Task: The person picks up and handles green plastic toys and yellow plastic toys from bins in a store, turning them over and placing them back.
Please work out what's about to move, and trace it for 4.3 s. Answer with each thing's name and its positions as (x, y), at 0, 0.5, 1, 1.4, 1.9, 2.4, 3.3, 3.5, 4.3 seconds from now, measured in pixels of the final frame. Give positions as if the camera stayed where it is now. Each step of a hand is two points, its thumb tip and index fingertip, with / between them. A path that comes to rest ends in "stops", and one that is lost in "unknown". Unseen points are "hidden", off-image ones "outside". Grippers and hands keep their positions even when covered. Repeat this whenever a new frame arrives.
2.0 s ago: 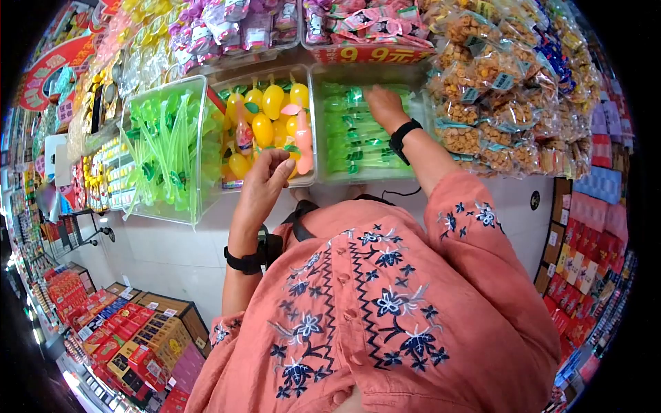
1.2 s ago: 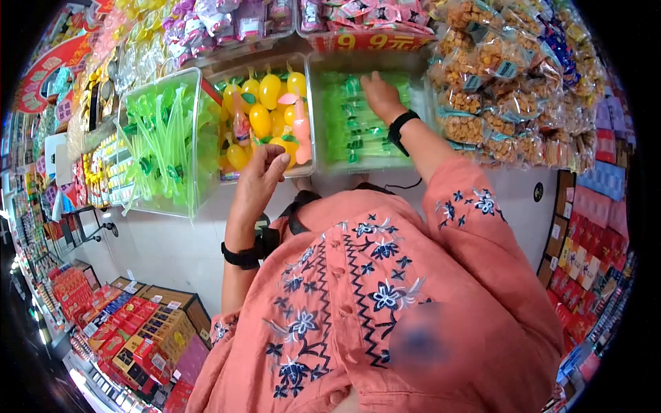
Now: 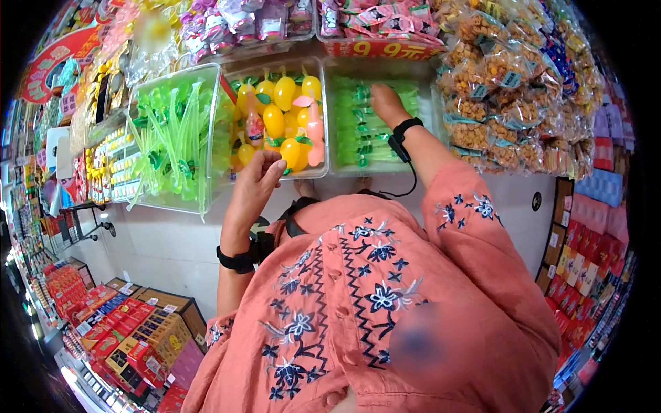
green rose-shaped plastic stick toy: hidden hidden hidden hidden (132, 116) (169, 69) (387, 87) stops
left hand: (284, 162)/(282, 159) (167, 152)/(170, 151) (118, 136)/(121, 142) (154, 117)/(150, 134) (142, 121)/(145, 129) (166, 110)/(159, 94) (351, 108)/(350, 94) (359, 93)/(351, 83) (373, 78)/(376, 74)
right hand: (376, 95)/(373, 92) (344, 75)/(343, 75) (277, 92)/(276, 92) (255, 109)/(255, 107) (258, 121)/(259, 119) (252, 103)/(250, 100) (395, 90)/(374, 86) (399, 95)/(385, 93) (410, 116)/(401, 116)

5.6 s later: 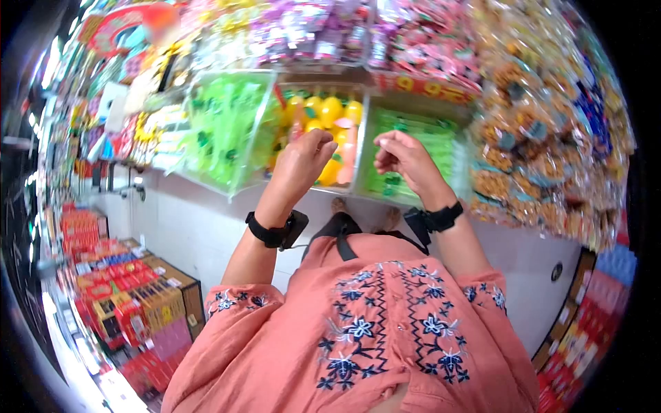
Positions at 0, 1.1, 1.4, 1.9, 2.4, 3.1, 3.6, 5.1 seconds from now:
green rose-shaped plastic stick toy: hidden (202, 121) (195, 116) (256, 115) (338, 112) (404, 130) (421, 132) (430, 134)
left hand: (331, 146)/(326, 140) (206, 144)/(209, 147) (191, 150)/(192, 150) (231, 156)/(231, 153) (302, 142)/(304, 136) (388, 149)/(386, 148) (404, 139)/(397, 136) (420, 137)/(426, 126)
right hand: (385, 140)/(378, 144) (270, 140)/(270, 144) (244, 124)/(246, 126) (279, 94)/(281, 96) (370, 100)/(366, 102) (441, 119)/(429, 112) (451, 136)/(441, 134) (442, 139)/(443, 136)

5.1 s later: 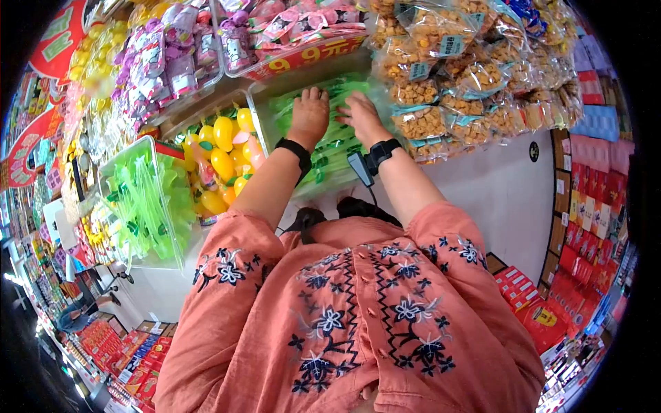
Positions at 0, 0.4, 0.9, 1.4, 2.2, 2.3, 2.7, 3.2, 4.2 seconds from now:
green rose-shaped plastic stick toy: hidden hidden hidden (144, 204) (127, 227) (135, 219) (183, 171) (249, 145) (333, 101)
left hand: (323, 107)/(324, 92) (292, 128)/(286, 117) (117, 233)/(118, 230) (146, 217)/(142, 221) (117, 234)/(128, 221) (123, 226)/(136, 214) (166, 179)/(190, 169) (211, 155)/(206, 138) (324, 104)/(319, 99)
right hand: (348, 97)/(348, 92) (303, 103)/(298, 109) (245, 154)/(242, 156) (216, 166)/(215, 168) (142, 226)/(138, 205) (151, 214)/(144, 196) (213, 161)/(203, 145) (290, 150)/(270, 123) (348, 118)/(350, 112)

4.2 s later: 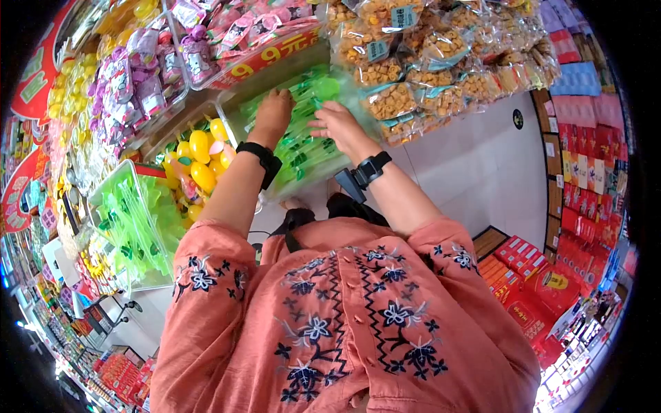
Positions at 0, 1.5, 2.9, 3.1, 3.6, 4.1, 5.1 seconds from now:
left hand: (293, 102)/(287, 98) (287, 91)/(286, 82) (279, 98)/(279, 92) (276, 101)/(274, 99) (270, 101)/(271, 93) (276, 107)/(275, 98) (133, 270)/(129, 270)
right hand: (316, 111)/(319, 106) (315, 85)/(314, 84) (313, 92)/(315, 89) (312, 100)/(312, 98) (312, 104)/(314, 101) (310, 99)/(311, 95) (177, 173)/(176, 176)

